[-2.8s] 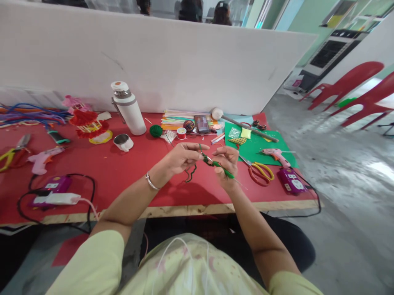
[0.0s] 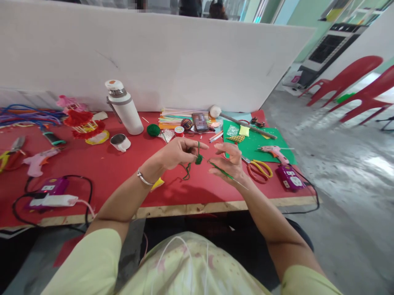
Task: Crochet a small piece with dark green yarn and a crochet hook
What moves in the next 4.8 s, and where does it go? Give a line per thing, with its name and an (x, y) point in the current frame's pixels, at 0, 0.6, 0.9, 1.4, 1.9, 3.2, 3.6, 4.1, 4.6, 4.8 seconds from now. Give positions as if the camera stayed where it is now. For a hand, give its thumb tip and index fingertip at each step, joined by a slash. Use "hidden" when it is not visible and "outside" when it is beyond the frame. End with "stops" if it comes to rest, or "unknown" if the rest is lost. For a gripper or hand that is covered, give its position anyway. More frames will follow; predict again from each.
green-handled crochet hook: (224, 173) (228, 175) (227, 172) (225, 172) (228, 175) (225, 177) (230, 178) (228, 165) (219, 142) (215, 131)
dark green crochet piece: (199, 159) (205, 159) (205, 157) (207, 158) (209, 162) (204, 164) (203, 166) (213, 163) (207, 143) (205, 136)
left hand: (197, 161)/(207, 151) (204, 162)/(214, 146) (203, 159)/(216, 143) (210, 162)/(216, 142) (210, 165)/(216, 147) (202, 163)/(211, 150) (201, 166)/(212, 155) (214, 161)/(217, 149) (207, 141)/(203, 140) (202, 133)/(197, 134)
right hand: (207, 172)/(207, 164) (211, 170)/(212, 162) (210, 166)/(212, 159) (207, 174)/(211, 161) (213, 168)/(214, 165) (211, 173)/(212, 167) (215, 175)/(213, 171) (223, 157)/(209, 164) (208, 146)/(209, 145) (209, 140)/(211, 137)

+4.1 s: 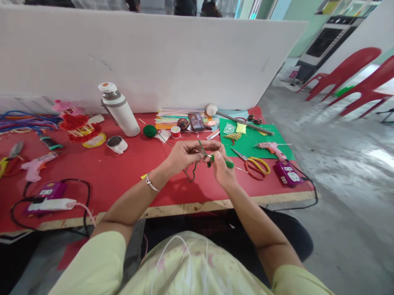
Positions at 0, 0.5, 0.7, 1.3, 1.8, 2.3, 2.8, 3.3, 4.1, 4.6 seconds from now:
green-handled crochet hook: (223, 162) (213, 140) (209, 129) (198, 130) (190, 139) (198, 150) (199, 154) (201, 154) (200, 157) (203, 153)
dark green crochet piece: (208, 161) (201, 141) (199, 135) (195, 139) (184, 148) (186, 155) (185, 156) (186, 156) (186, 155) (187, 158)
left hand: (208, 159)/(212, 147) (200, 139)/(197, 138) (195, 131)/(191, 133) (188, 139)/(184, 140) (179, 147)/(177, 147) (184, 152)/(184, 151) (182, 150)/(181, 143) (182, 154)/(179, 142) (181, 155)/(181, 146) (181, 160)/(183, 151)
right hand: (217, 155)/(205, 162) (201, 144)/(204, 143) (203, 139)/(205, 136) (204, 140)/(207, 137) (194, 149)/(197, 142) (188, 144)/(189, 156) (189, 150)/(188, 161) (193, 146)/(189, 160) (191, 152)/(188, 156) (193, 150)/(192, 159)

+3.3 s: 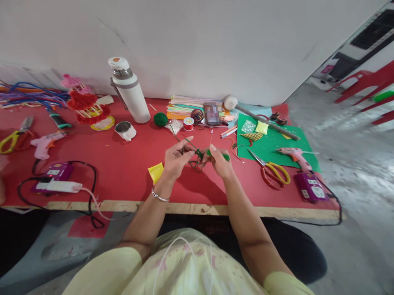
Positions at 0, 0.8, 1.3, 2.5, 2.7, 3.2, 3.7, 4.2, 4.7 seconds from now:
green-handled crochet hook: (218, 155) (216, 158) (220, 154) (222, 156) (222, 157) (219, 165) (216, 168) (207, 171) (221, 175)
left hand: (195, 152)/(193, 138) (195, 154)/(196, 143) (195, 160)/(198, 149) (196, 158)/(197, 151) (196, 157)/(196, 150) (196, 155)/(194, 147) (195, 153)/(193, 144) (195, 153)/(194, 145) (197, 161)/(199, 153)
right hand: (211, 145)/(203, 160) (208, 152)/(201, 155) (210, 150)/(207, 160) (209, 154)/(205, 161) (209, 154)/(205, 161) (205, 158)/(204, 167) (204, 158)/(206, 168) (197, 162)/(195, 158) (209, 172)/(204, 165)

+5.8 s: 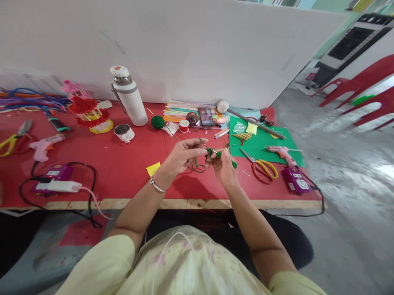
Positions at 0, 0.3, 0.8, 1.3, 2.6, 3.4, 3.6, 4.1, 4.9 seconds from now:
green-handled crochet hook: (227, 159) (226, 162) (220, 169) (224, 171) (225, 167) (232, 173) (235, 174) (228, 169) (227, 157)
dark green crochet piece: (209, 152) (208, 155) (210, 154) (204, 158) (214, 153) (200, 163) (200, 166) (212, 158) (211, 161)
left hand: (208, 152)/(208, 142) (208, 154)/(208, 141) (210, 153)/(209, 142) (203, 159)/(208, 147) (213, 154)/(213, 143) (199, 163)/(209, 152) (198, 164)/(211, 155) (210, 157)/(214, 141) (207, 162)/(211, 151)
right hand: (224, 150)/(212, 157) (223, 151)/(211, 158) (214, 163)/(208, 159) (211, 171)/(205, 161) (226, 155)/(212, 158) (218, 174)/(212, 168) (222, 175)/(217, 172) (221, 159)/(209, 160) (224, 150)/(217, 162)

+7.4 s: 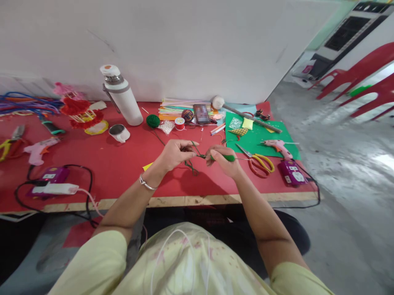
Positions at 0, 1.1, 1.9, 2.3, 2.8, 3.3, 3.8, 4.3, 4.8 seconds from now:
green-handled crochet hook: (223, 157) (211, 173) (229, 170) (229, 167) (227, 162) (229, 161) (232, 160) (231, 160) (229, 158)
left hand: (197, 155)/(199, 145) (197, 157)/(200, 147) (194, 155)/(199, 148) (198, 155)/(202, 148) (204, 154)/(200, 156) (203, 156)/(204, 150) (206, 148)/(203, 151) (206, 148)/(203, 152) (207, 146)/(205, 150)
right hand: (210, 151)/(207, 161) (198, 168)/(199, 159) (215, 166)/(206, 161) (217, 162)/(207, 161) (220, 155)/(209, 160) (223, 153)/(212, 158) (224, 151)/(215, 157) (224, 149)/(213, 156) (222, 148)/(211, 154)

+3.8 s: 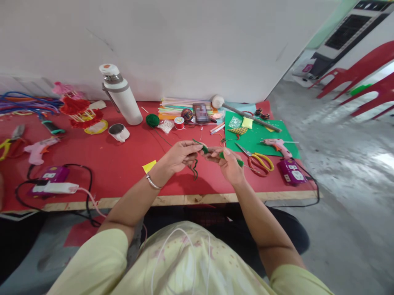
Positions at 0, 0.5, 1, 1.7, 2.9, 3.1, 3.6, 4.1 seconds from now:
green-handled crochet hook: (231, 159) (230, 159) (228, 157) (237, 165) (242, 140) (245, 140) (242, 147) (245, 144)
dark green crochet piece: (205, 151) (206, 151) (206, 150) (215, 154) (223, 142) (225, 142) (222, 139) (222, 139)
left hand: (205, 147)/(202, 150) (205, 147)/(202, 151) (206, 145)/(205, 149) (213, 152)/(215, 137) (216, 141)/(219, 133) (216, 141)/(219, 133) (217, 137)/(217, 128) (216, 138)/(216, 128)
right hand: (223, 150)/(214, 156) (223, 148)/(213, 155) (221, 147)/(210, 153) (230, 153)/(217, 159) (232, 133)/(224, 143) (233, 133)/(225, 143) (232, 135)/(225, 148) (235, 133)/(225, 143)

